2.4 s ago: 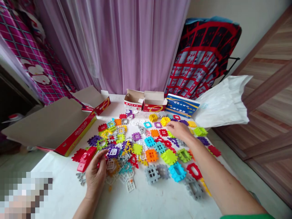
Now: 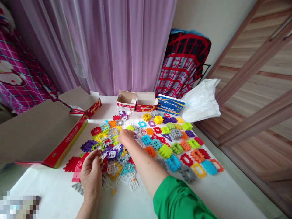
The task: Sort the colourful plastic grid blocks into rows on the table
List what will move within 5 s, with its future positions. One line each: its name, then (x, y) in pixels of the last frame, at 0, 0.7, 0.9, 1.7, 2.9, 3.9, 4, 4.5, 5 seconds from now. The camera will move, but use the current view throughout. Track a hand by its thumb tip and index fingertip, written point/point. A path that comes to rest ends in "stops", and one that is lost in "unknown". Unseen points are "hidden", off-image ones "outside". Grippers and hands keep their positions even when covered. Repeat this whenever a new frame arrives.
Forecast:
lime green window tile: (115, 140) (115, 140) (115, 140) (123, 138) (167, 127) (165, 130) stops
left hand: (98, 156)/(98, 151) (99, 155)/(99, 150) (100, 155)/(99, 150) (97, 156)/(98, 151) (110, 160)/(113, 148) (111, 159)/(113, 148) (111, 159)/(112, 148) (111, 159)/(112, 148) (106, 159)/(107, 149)
right hand: (118, 138)/(121, 135) (123, 136)/(121, 134) (123, 134)/(121, 133) (123, 142)/(124, 130) (164, 129)/(168, 125) (167, 133)/(160, 126) (167, 133)/(160, 126) (167, 132)/(161, 125) (164, 123)/(160, 119)

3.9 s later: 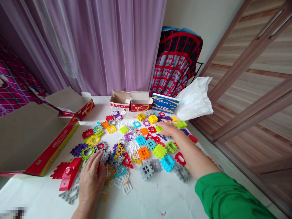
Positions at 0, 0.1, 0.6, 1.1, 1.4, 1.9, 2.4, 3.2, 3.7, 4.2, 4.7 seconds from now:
orange flat tile: (105, 125) (105, 125) (105, 125) (105, 125) (105, 125) (105, 125) (105, 125) (112, 122) stops
teal square frame: (121, 172) (121, 172) (121, 172) (121, 172) (121, 172) (121, 172) (121, 172) (121, 172) (121, 172) (121, 172) (141, 169)
left hand: (102, 163)/(104, 151) (102, 162)/(104, 151) (102, 163)/(104, 151) (96, 163)/(98, 152) (95, 163)/(97, 153) (92, 164)/(96, 156) (90, 164)/(93, 157) (86, 164)/(89, 158) (88, 163)/(90, 157) (100, 159)/(99, 153) (146, 178)/(140, 178)
right hand: (161, 132)/(155, 125) (161, 132)/(154, 126) (161, 132)/(155, 125) (158, 122)/(154, 119) (141, 130)/(137, 129) (104, 136)/(95, 132) (100, 136)/(100, 136) (115, 127)/(112, 127) (113, 134)/(112, 130) (119, 140)/(115, 140) (148, 172)/(143, 172)

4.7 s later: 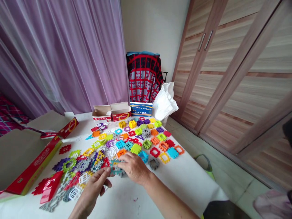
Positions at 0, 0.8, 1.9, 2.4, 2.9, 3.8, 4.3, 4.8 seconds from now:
teal square frame: (116, 167) (149, 169) (143, 172) (142, 173) stops
left hand: (112, 168)/(112, 173) (151, 172)/(147, 176) (112, 178)/(112, 189) (112, 178)/(112, 187) (112, 178)/(112, 187) stops
right hand: (119, 166)/(116, 168) (151, 174)/(148, 167) (145, 176)/(144, 167) (142, 178)/(142, 171) (139, 188)/(137, 188) (134, 165)/(132, 166) (136, 155)/(134, 154) (133, 155)/(135, 143)

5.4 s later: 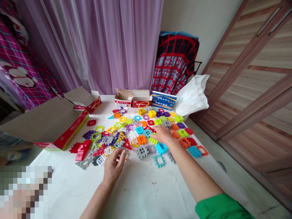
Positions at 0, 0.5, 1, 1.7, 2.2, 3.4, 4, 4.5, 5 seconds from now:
left hand: (125, 151)/(126, 154) (115, 147)/(114, 138) (126, 148)/(129, 139) (122, 152)/(126, 144) (117, 152)/(122, 144) (116, 155)/(120, 146) unknown
right hand: (151, 135)/(152, 130) (133, 130)/(133, 127) (133, 123)/(133, 120) (140, 127)/(136, 127) unknown

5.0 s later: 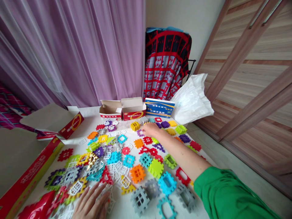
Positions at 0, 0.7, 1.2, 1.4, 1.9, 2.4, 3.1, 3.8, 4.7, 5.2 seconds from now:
left hand: (103, 207)/(110, 192) (105, 206)/(110, 194) (104, 203)/(110, 192) (103, 202)/(109, 191) stops
right hand: (145, 132)/(143, 132) (135, 138)/(134, 138) (126, 142)/(122, 141) (126, 142)/(125, 141) (129, 153)/(129, 153) (116, 162)/(113, 155) (131, 153)/(130, 151) (136, 166)/(132, 157) (129, 168)/(128, 156) (138, 159)/(131, 151)

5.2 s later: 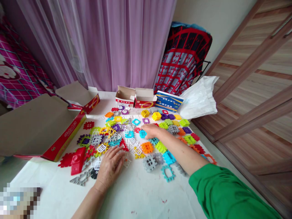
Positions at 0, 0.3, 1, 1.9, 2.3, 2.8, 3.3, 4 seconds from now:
light blue flat tile: (130, 134) (130, 134) (130, 134) (137, 131) (147, 127) (147, 128) hidden hidden
right hand: (147, 138)/(142, 132) (147, 139)/(142, 132) (147, 139)/(144, 132) (140, 136)/(135, 128) (149, 132)/(145, 123) (146, 131)/(146, 126) (151, 133)/(140, 128) (146, 137)/(143, 128)

